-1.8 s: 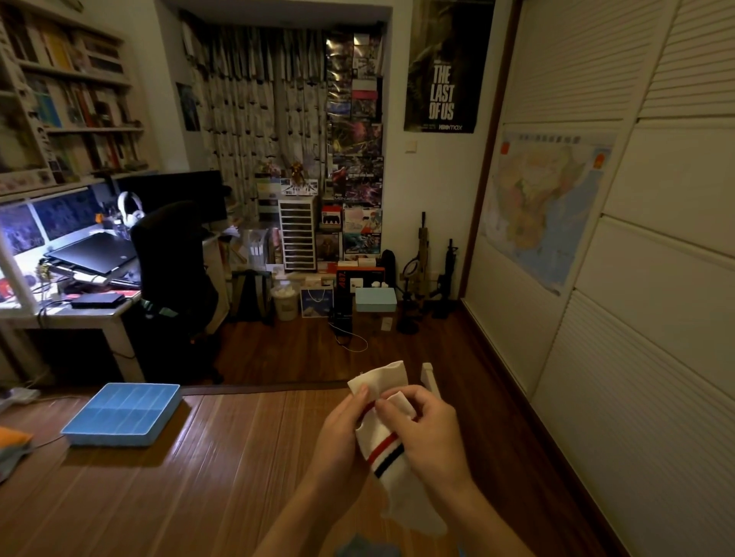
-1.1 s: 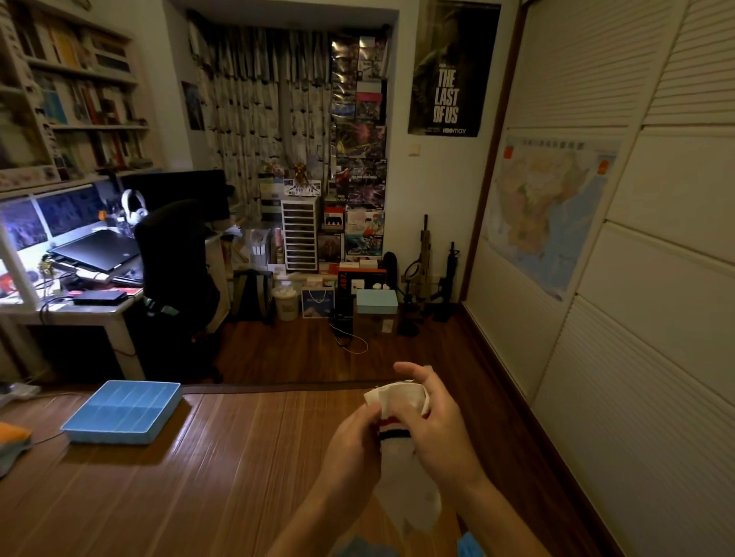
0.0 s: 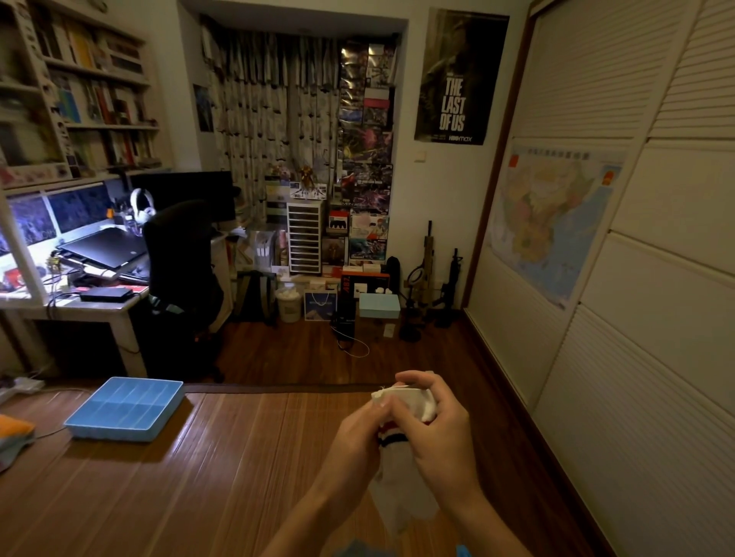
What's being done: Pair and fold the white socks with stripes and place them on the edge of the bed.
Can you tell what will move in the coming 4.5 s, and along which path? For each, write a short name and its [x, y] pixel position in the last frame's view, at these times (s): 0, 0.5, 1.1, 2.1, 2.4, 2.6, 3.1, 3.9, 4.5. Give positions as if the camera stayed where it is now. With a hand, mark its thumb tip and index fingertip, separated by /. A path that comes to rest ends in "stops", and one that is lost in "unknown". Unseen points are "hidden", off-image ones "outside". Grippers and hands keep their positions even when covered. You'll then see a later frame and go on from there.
pair of white socks with red and navy stripes: [400, 457] [401, 454] [399, 455] [405, 435] [404, 425] [413, 430] [415, 438] [424, 411] [421, 413]
left hand: [387, 393]/[415, 393] [374, 394]/[396, 383] [378, 394]/[400, 384] [412, 435]/[412, 417] [408, 438]/[402, 417] [418, 454]/[412, 421] [422, 457]/[417, 425] [406, 457]/[401, 412] [397, 454]/[398, 427]
right hand: [389, 400]/[399, 378] [404, 395]/[414, 372] [413, 392]/[420, 373] [416, 360]/[414, 359] [436, 334]/[433, 335] [448, 334]/[443, 336] [436, 383]/[407, 395] [468, 371]/[443, 366] [462, 372]/[440, 368]

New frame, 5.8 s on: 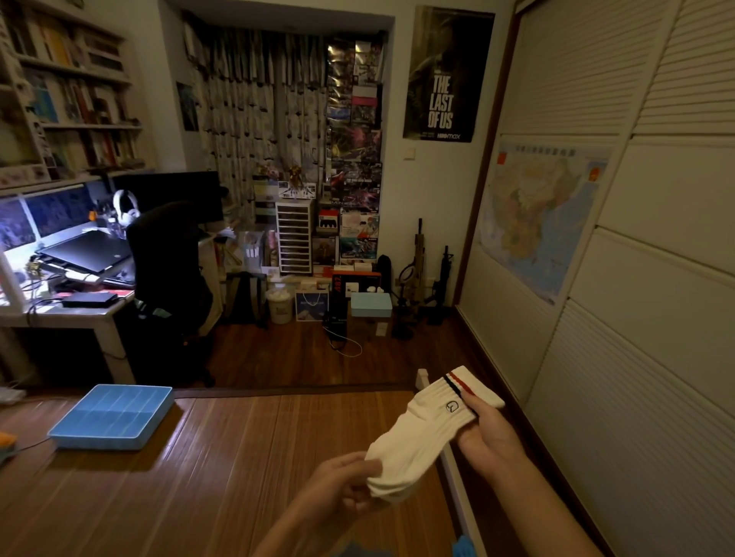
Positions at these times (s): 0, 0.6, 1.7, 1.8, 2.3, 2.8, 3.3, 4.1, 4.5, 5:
pair of white socks with red and navy stripes: [427, 431] [405, 461] [398, 461] [398, 458] [404, 466] [393, 459] [391, 451] [359, 446] [383, 439] [375, 449]
left hand: [390, 482]/[398, 474] [390, 477]/[399, 474] [380, 478]/[386, 456] [381, 477]/[387, 453] [401, 479]/[406, 473] [400, 485]/[401, 466] [396, 485]/[394, 461] [346, 426]/[344, 415] [358, 446]/[366, 438] [373, 445]/[375, 435]
right hand: [453, 397]/[445, 391] [409, 465]/[400, 448] [412, 429]/[403, 440] [410, 437]/[403, 441] [404, 417]/[399, 422] [397, 417]/[391, 424] [403, 419]/[396, 424] [379, 459]/[378, 446] [417, 412]/[404, 409] [411, 414]/[412, 403]

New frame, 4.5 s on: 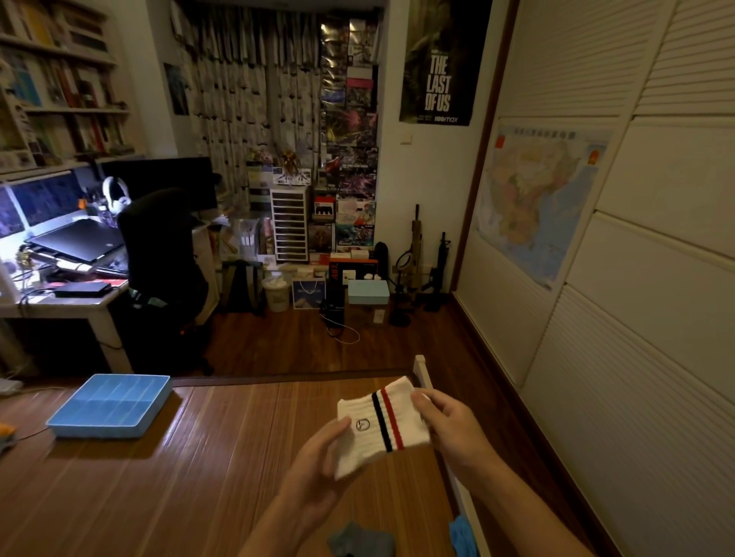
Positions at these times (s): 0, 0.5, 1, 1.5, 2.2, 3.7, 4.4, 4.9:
pair of white socks with red and navy stripes: [381, 425] [373, 434] [378, 436] [379, 435] [384, 440] [383, 453] [385, 452] [388, 449]
left hand: [356, 432]/[364, 424] [371, 431]/[373, 421] [377, 433]/[382, 416] [374, 432]/[376, 418] [372, 431]/[381, 432] [365, 416]/[365, 395] [372, 413]/[373, 406] [379, 427]/[388, 423]
right hand: [415, 397]/[402, 395] [409, 399]/[410, 388] [401, 406]/[401, 406] [405, 401]/[404, 403] [405, 412]/[402, 398] [390, 414]/[389, 416] [392, 412]/[387, 410] [390, 418]/[382, 409]

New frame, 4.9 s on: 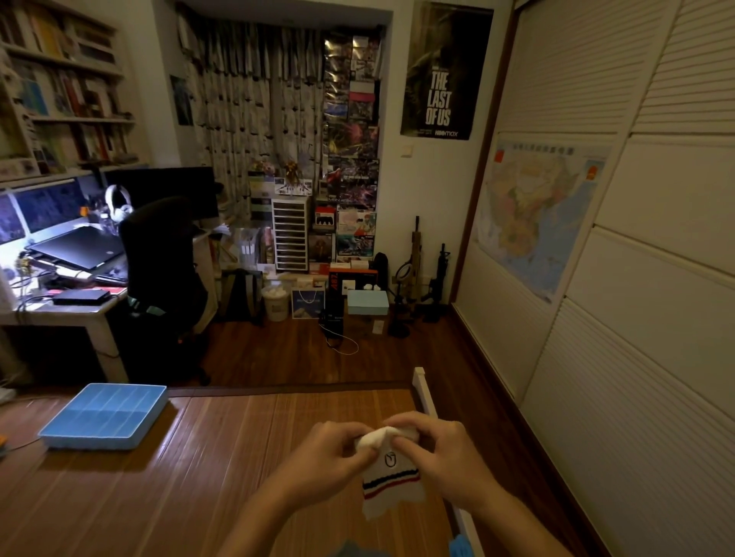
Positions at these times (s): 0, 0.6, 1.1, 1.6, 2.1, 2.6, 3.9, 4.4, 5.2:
pair of white socks with red and navy stripes: [389, 467] [381, 466] [377, 461] [386, 469] [387, 467] [388, 467] [389, 450] [392, 447] [385, 448]
left hand: [381, 445]/[390, 440] [371, 443]/[383, 422] [377, 444]/[387, 427] [383, 445]/[392, 439] [387, 445]/[393, 438] [384, 448]/[391, 437] [391, 463]/[398, 431] [392, 460]/[398, 432] [395, 461]/[396, 426]
right hand: [392, 436]/[384, 426] [391, 432]/[383, 420] [389, 431]/[383, 415] [389, 442]/[381, 426] [396, 443]/[386, 423] [396, 442]/[384, 425] [396, 450]/[383, 422] [390, 454]/[379, 420] [390, 467]/[378, 433]

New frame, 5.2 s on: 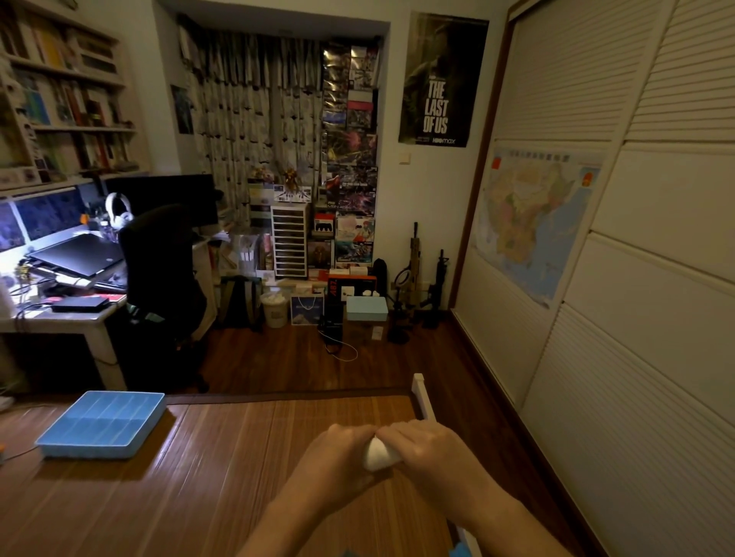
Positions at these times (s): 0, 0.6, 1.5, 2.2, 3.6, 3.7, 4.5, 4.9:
pair of white socks with red and navy stripes: [382, 455] [385, 458] [391, 468] [391, 449] [387, 421] [384, 420] [386, 425] [386, 429]
left hand: [392, 467]/[393, 432] [397, 471]/[391, 438] [398, 462]/[395, 446] [398, 470]/[396, 402] [407, 437]/[392, 404] [399, 429]/[384, 402] [374, 416]/[388, 405] [379, 422]/[390, 408]
right hand: [387, 473]/[375, 439] [380, 464]/[371, 436] [382, 476]/[380, 441] [378, 470]/[385, 455] [375, 439]/[385, 415] [364, 450]/[380, 403] [396, 414]/[398, 395] [398, 413]/[399, 398]

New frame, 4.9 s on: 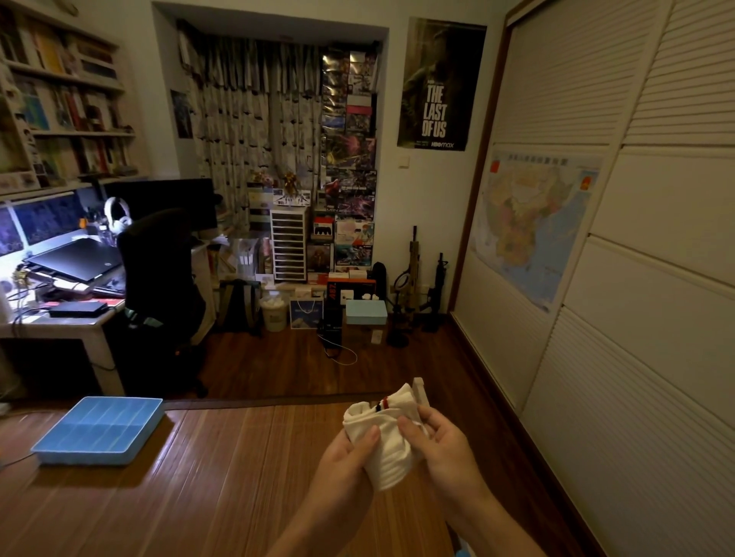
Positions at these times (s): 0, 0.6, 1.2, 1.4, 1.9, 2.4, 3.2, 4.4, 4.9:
pair of white socks with red and navy stripes: [386, 436] [383, 471] [397, 483] [392, 486] [398, 488] [397, 489] stops
left hand: [378, 430]/[389, 415] [387, 491]/[390, 449] [388, 494]/[390, 460] [386, 494]/[389, 471] [394, 500]/[391, 467] [396, 500]/[393, 463] [398, 496]/[395, 460] [390, 485]/[395, 460] [387, 483]/[391, 458]
right hand: [398, 421]/[398, 405] [371, 484]/[364, 450] [388, 475]/[384, 474] [387, 499]/[381, 472] [393, 496]/[389, 472] [390, 489]/[382, 471] [394, 489]/[385, 472] [388, 492]/[382, 462] [386, 489]/[378, 462]

